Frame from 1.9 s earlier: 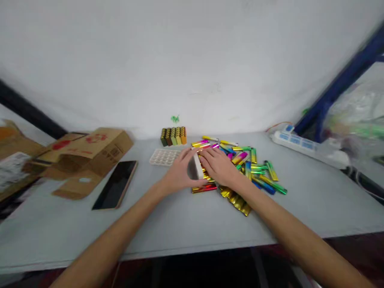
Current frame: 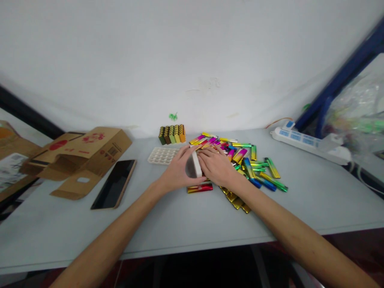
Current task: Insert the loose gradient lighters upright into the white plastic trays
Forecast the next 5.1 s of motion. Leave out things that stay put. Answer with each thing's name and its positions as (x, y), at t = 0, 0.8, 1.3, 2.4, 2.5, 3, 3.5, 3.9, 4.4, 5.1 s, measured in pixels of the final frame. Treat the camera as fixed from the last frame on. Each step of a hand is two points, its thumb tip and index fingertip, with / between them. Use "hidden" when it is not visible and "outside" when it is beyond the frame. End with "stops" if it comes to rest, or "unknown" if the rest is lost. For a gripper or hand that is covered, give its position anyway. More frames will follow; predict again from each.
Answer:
white plastic tray: (196, 165) (196, 163) (194, 164) (191, 165) (189, 164) (186, 163) (183, 162) (178, 160) (162, 157) (167, 156)
left hand: (204, 177)/(200, 147) (203, 178)/(200, 147) (203, 179)/(199, 148) (199, 178)/(196, 148) (198, 178)/(196, 148) (196, 178)/(193, 150) (192, 177)/(189, 149) (186, 174)/(176, 152) (168, 163)/(158, 150) (167, 167)/(166, 155)
right hand: (198, 159)/(196, 160) (200, 158)/(198, 159) (202, 160)/(197, 157) (194, 167)/(193, 166) (193, 169)/(192, 168) (196, 167)/(194, 167) stops

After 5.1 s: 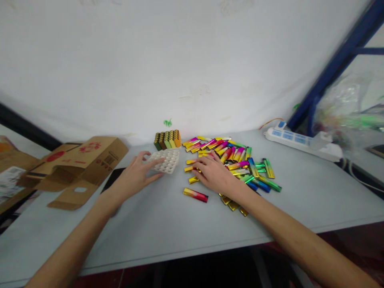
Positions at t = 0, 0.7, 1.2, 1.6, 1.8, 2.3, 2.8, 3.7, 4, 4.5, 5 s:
white plastic tray: (163, 162) (158, 167) (160, 172) (174, 163) (177, 162) (177, 166) (177, 166) (179, 169) (182, 170) stops
white plastic tray: (155, 162) (155, 162) (161, 176) (174, 167) (177, 165) (176, 170) hidden hidden hidden hidden hidden
red-gold gradient lighter: hidden hidden hidden hidden hidden (227, 152) (219, 144) (216, 147) (217, 148) (212, 148) (175, 155)
left hand: (163, 172)/(162, 161) (159, 179)/(157, 164) (156, 184)/(160, 169) (177, 174)/(171, 165) (179, 172)/(174, 163) (176, 178)/(175, 166) (178, 177)/(177, 166) (177, 181)/(174, 169) (180, 182)/(176, 170) (176, 188)/(174, 165) (174, 184)/(175, 165)
right hand: (192, 171)/(193, 170) (193, 170)/(193, 169) (193, 170)/(193, 169) (216, 145)/(213, 144) (227, 142)/(226, 141) (218, 155)/(225, 147) (212, 150)/(215, 147) (210, 145)/(224, 159) (212, 147)/(222, 158) (205, 150)/(208, 153) (173, 159)/(172, 158)

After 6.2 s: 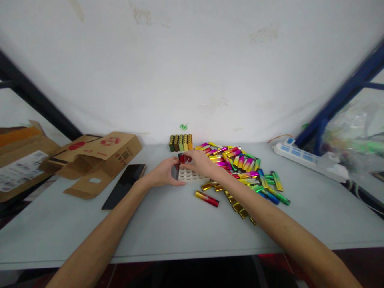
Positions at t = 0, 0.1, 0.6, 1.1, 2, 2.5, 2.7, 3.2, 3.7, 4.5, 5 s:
magenta-gold gradient lighter: hidden hidden hidden hidden (222, 158) (219, 154) (215, 153) (217, 153) (218, 157) (223, 161) (222, 162)
left hand: (185, 183)/(184, 168) (184, 183)/(184, 167) (185, 183)/(183, 167) (186, 183)/(184, 167) (187, 182)/(187, 161) stops
right hand: (180, 165)/(181, 159) (189, 160)/(189, 152) (222, 156)/(226, 151) (224, 157)/(225, 154) (215, 160)/(214, 158) (212, 159)/(213, 156) (213, 156)/(209, 157) (212, 155)/(218, 163) (211, 154)/(218, 165) (220, 150)/(225, 167) (218, 149)/(221, 167)

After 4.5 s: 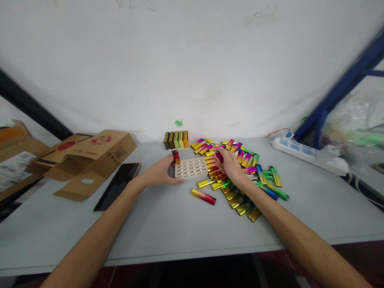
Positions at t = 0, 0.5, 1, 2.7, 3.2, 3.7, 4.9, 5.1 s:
magenta-gold gradient lighter: (220, 158) (219, 159) (199, 160) (176, 158) stops
red-gold gradient lighter: (203, 196) (203, 196) (203, 196) (203, 196) (204, 185) (218, 163) stops
right hand: (216, 146)/(221, 164) (214, 145)/(218, 164) (195, 158)/(196, 157) (206, 201)/(205, 197) (204, 189)/(202, 183) (217, 154)/(216, 153) (211, 159)/(223, 172) (211, 156)/(221, 170)

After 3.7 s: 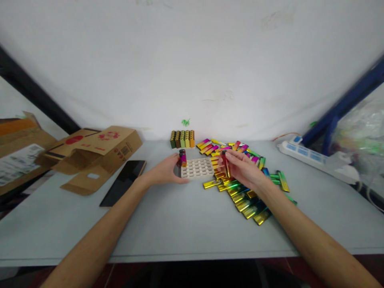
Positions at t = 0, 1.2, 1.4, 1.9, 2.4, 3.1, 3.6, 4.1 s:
red-gold gradient lighter: (226, 164) (229, 165) (228, 165) (199, 166) (186, 164) stops
right hand: (226, 156)/(225, 154) (220, 160)/(230, 173) (220, 157)/(229, 172) (195, 164)/(199, 168) (185, 165)/(184, 161) (185, 168)/(191, 165) (235, 144)/(235, 144) (228, 151)/(224, 149)

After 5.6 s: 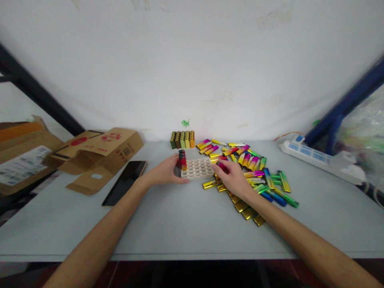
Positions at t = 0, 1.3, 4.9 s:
red-gold gradient lighter: (223, 167) (186, 168) (184, 167)
right hand: (210, 164)/(220, 175) (183, 170)/(184, 166) (204, 160)/(208, 166)

